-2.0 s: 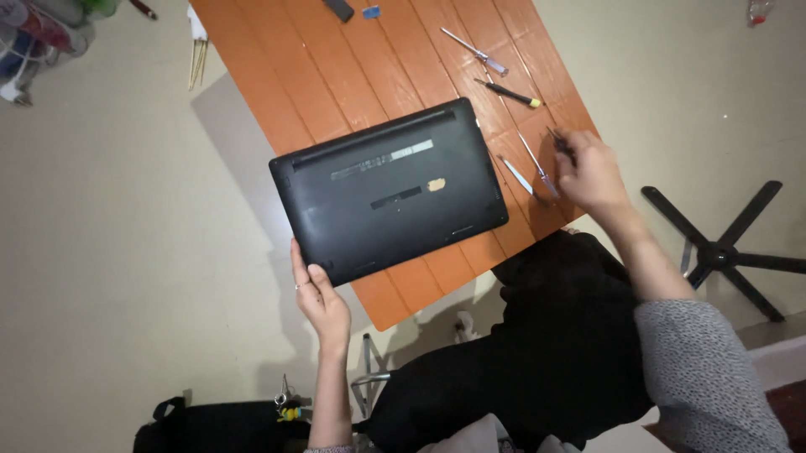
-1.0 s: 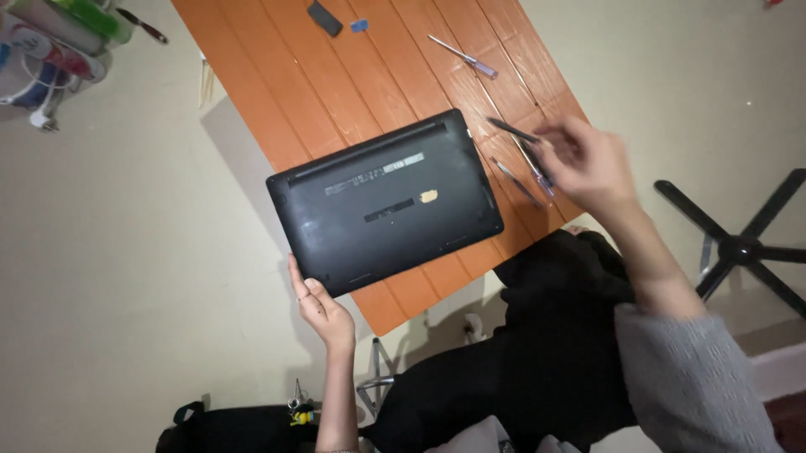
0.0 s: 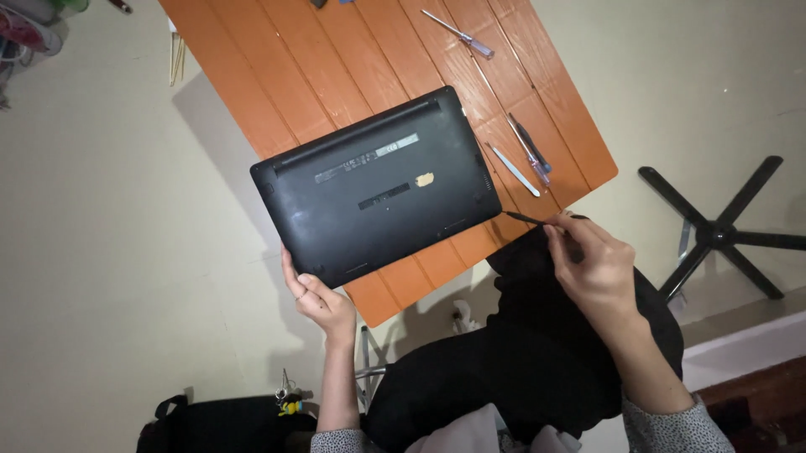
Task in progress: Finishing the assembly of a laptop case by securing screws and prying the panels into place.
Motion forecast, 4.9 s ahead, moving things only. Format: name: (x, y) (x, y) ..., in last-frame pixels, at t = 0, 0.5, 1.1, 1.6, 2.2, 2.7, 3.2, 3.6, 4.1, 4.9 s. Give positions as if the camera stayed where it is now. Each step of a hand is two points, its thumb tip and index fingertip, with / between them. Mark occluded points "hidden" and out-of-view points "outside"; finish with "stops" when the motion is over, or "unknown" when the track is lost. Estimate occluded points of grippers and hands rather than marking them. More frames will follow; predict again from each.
black screwdriver with yellow cap: (529, 220) (510, 212) (517, 207) (517, 206) (514, 207) (510, 200) (514, 192) hidden hidden hidden
left hand: (302, 279)/(279, 251) (306, 275)/(283, 250) (310, 277)/(288, 249) (309, 278)/(290, 251) (307, 279)/(280, 257) (310, 279)/(283, 257) (313, 277)/(292, 257) (314, 275)/(289, 256) (323, 279)/(301, 259) (327, 282)/(282, 265)
right hand: (548, 227)/(550, 218) (529, 216)/(521, 215) (530, 209)/(532, 212) (536, 213)/(534, 216) (521, 211)/(530, 220) (533, 209)/(531, 208) (519, 191)/(523, 210) (519, 190)/(510, 182) (497, 177)/(506, 180) (503, 181)/(510, 180)

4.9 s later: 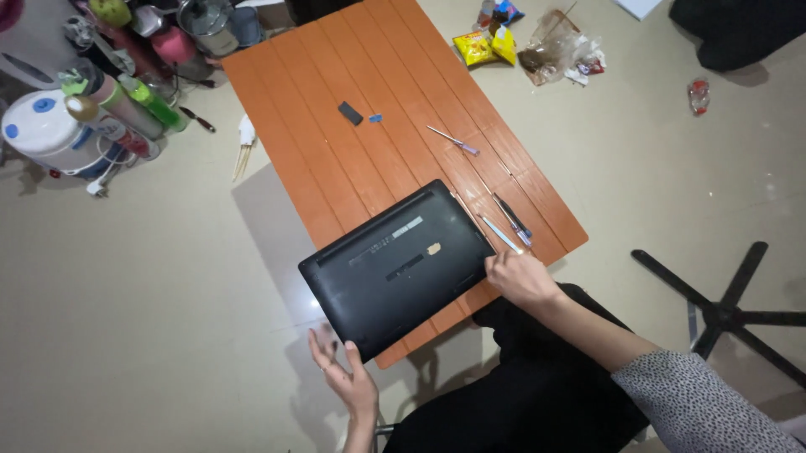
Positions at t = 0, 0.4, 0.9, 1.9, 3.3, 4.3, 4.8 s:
left hand: (349, 347)/(311, 330) (412, 273)/(391, 241) (423, 267)/(406, 237) (429, 270)/(410, 240) (429, 268)/(413, 239) (426, 271)/(404, 243) (425, 268)/(403, 241)
right hand: (503, 262)/(508, 261) (507, 267)/(505, 265) (496, 266)/(510, 264) (509, 259)/(502, 257) (512, 260)/(502, 245) (512, 256)/(508, 247) (509, 245)/(509, 243)

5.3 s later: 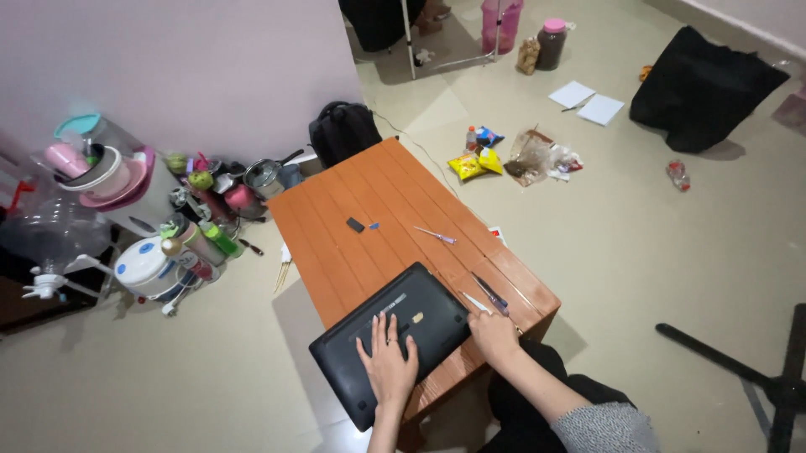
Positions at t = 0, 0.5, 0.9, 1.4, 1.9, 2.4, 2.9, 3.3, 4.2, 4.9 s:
black screwdriver with yellow cap: hidden hidden hidden hidden hidden hidden (478, 280) (487, 274) (483, 279) (474, 306)
right hand: (481, 321)/(482, 320) (482, 324)/(483, 327) (482, 323)/(479, 323) (478, 332)/(481, 332) (480, 332)/(483, 337) (479, 325)/(481, 329) (483, 309)/(475, 284) (492, 281)/(502, 244) (489, 285)/(504, 243) (484, 316)/(473, 304)

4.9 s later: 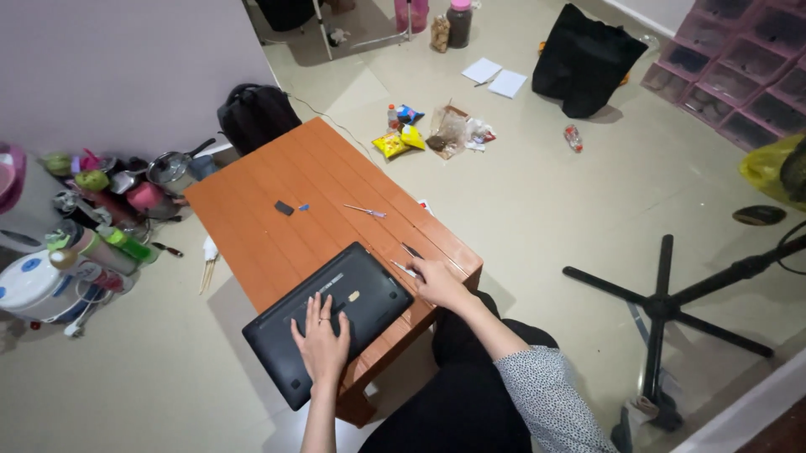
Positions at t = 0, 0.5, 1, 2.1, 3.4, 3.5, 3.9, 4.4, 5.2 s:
black screwdriver with yellow cap: (411, 272) (436, 271) (426, 281) (423, 282) (421, 281) (421, 280) (423, 282) (422, 284) (421, 295)
left hand: (341, 316)/(327, 300) (345, 320)/(335, 303) (347, 316)/(335, 298) (348, 314)/(337, 297) (411, 307)/(403, 297) (417, 303)/(410, 297) (414, 298)/(409, 299) stops
right hand: (421, 279)/(410, 270) (419, 271)/(419, 265) (416, 289)/(419, 280) (416, 291)/(417, 288) (412, 290)/(416, 288) (411, 291)/(417, 290) (411, 294)/(420, 290) (411, 297)/(420, 291) (421, 302)/(413, 296)

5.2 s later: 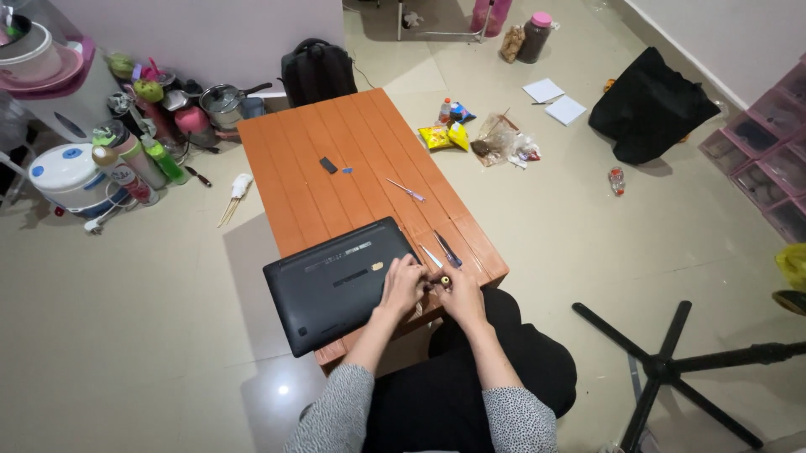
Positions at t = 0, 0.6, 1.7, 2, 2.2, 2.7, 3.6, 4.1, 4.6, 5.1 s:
black screwdriver with yellow cap: (440, 282) (445, 285) (445, 271) (450, 270) (450, 269) (449, 283) (440, 275) stops
left hand: (429, 282)/(428, 280) (433, 292)/(429, 278) (418, 291)/(428, 264) (417, 290)/(429, 267) (420, 288)/(430, 274) (428, 290)/(428, 286) stops

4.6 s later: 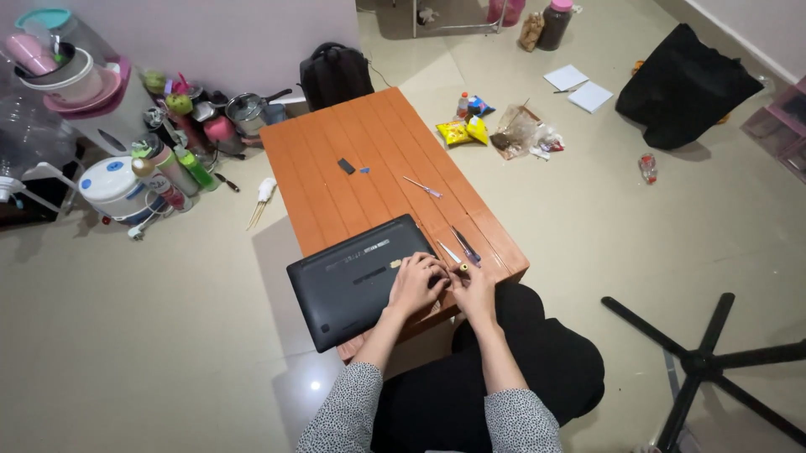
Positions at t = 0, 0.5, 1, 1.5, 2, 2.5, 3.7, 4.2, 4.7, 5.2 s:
right hand: (449, 278)/(447, 272) (449, 279)/(448, 272) (448, 278)/(448, 272) (450, 279)/(450, 273) (446, 282)/(445, 275) (441, 280)/(447, 277) (444, 281)/(453, 255) (454, 284)/(447, 269) (457, 283)/(455, 269) (452, 282)/(457, 280)

